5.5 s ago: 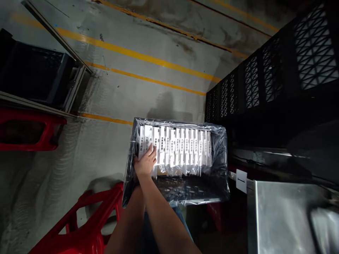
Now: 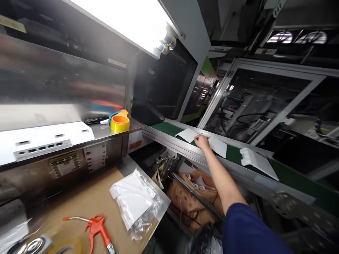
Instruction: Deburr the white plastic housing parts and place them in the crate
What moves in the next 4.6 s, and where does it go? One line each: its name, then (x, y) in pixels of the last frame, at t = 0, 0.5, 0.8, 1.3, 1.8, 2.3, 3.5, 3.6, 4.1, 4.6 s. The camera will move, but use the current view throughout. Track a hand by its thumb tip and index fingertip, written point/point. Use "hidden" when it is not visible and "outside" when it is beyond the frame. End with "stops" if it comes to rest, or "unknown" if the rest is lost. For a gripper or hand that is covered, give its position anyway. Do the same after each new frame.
white plastic housing: (188, 135) (191, 133) (186, 126) outside hidden hidden hidden hidden hidden hidden
right hand: (192, 140)/(194, 138) (179, 132)/(181, 130) (199, 120)/(200, 118) (100, 233)/(92, 221) outside/(38, 252) outside outside outside outside/(11, 251) outside

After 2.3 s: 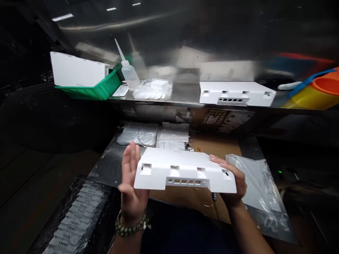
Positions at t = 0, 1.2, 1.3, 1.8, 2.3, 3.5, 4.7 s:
white plastic housing: (184, 171) (169, 165) (169, 164) (173, 170) (177, 169) (139, 174) (154, 166)
small white deburring tool: hidden hidden hidden hidden hidden (194, 160) (168, 164)
left hand: (125, 175)/(135, 147) (127, 157)/(146, 148) (143, 157)/(149, 152) (157, 174)/(157, 169) (162, 179)/(165, 173) (133, 181)/(132, 175) (153, 180)/(157, 173)
right hand: (222, 178)/(222, 166) (212, 172)/(207, 162) (211, 171)/(205, 163) (202, 166)/(208, 152) (205, 165)/(203, 155) (193, 159)/(192, 158) (165, 164)/(161, 163)

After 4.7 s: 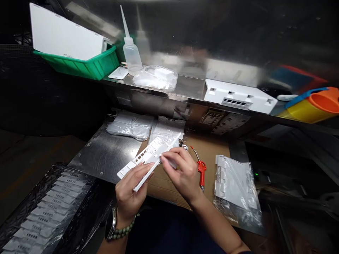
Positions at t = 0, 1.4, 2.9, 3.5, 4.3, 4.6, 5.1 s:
white plastic housing: (151, 159) (155, 158) (173, 144) (159, 149) (149, 147) (134, 152) (137, 160)
small white deburring tool: (166, 159) (165, 162) (226, 152) (159, 187) (183, 165) (199, 150) (200, 149)
left hand: (148, 175)/(154, 168) (152, 174)/(159, 166) (148, 144)/(159, 138) (144, 146)/(146, 135) (127, 150)/(128, 139) (106, 161)/(110, 148) (107, 168)/(106, 149)
right hand: (164, 159)/(160, 157) (169, 158)/(165, 158) (228, 148)/(228, 145) (153, 185)/(150, 183) (177, 164)/(176, 162) (201, 151)/(199, 147) (196, 148)/(195, 147)

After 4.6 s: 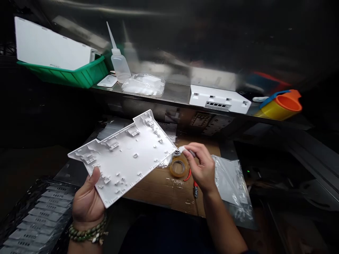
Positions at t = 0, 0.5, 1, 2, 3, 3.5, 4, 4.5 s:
white plastic housing: (125, 157) (127, 164) (139, 176) (140, 188) (175, 187) (206, 196) (170, 182) (155, 170)
small white deburring tool: (185, 150) (187, 150) (179, 138) (161, 163) hidden hidden hidden hidden
left hand: (95, 168)/(99, 155) (96, 175)/(95, 156) (108, 185)/(102, 167) (151, 178)/(147, 160) unknown
right hand: (187, 152)/(185, 148) (184, 149)/(183, 148) (180, 137)/(178, 137) (157, 162)/(156, 160) (195, 182)/(190, 180) (230, 213)/(225, 202) (185, 194)/(184, 187) (166, 178)/(170, 171)

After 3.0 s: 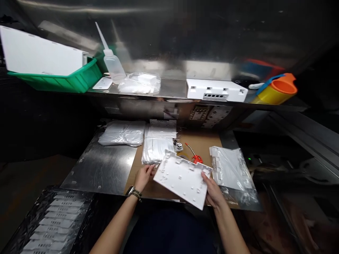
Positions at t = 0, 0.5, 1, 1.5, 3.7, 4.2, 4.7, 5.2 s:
white plastic housing: (183, 179) (213, 184) (181, 175) (168, 167) (242, 170) (239, 164) stops
white plastic housing: hidden hidden hidden hidden outside outside outside (262, 156)
clear plastic bag: (159, 147) (159, 145) (159, 143) (157, 144) (250, 179) (242, 176) stops
right hand: (201, 173)/(195, 172) (238, 197)/(232, 188) (192, 185)/(191, 180) (172, 173)/(175, 166) (254, 175)/(247, 173) outside outside outside

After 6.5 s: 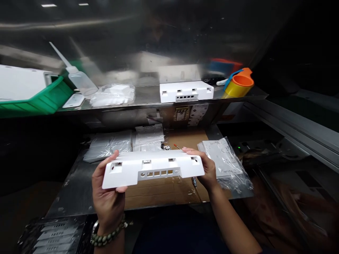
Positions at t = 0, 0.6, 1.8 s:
white plastic housing: (154, 168) (158, 166) (154, 156)
left hand: (126, 185)/(111, 158) (102, 176)/(124, 159) (110, 174)/(120, 162)
right hand: (188, 162)/(188, 154) (193, 167)/(188, 161) (190, 161)/(182, 151)

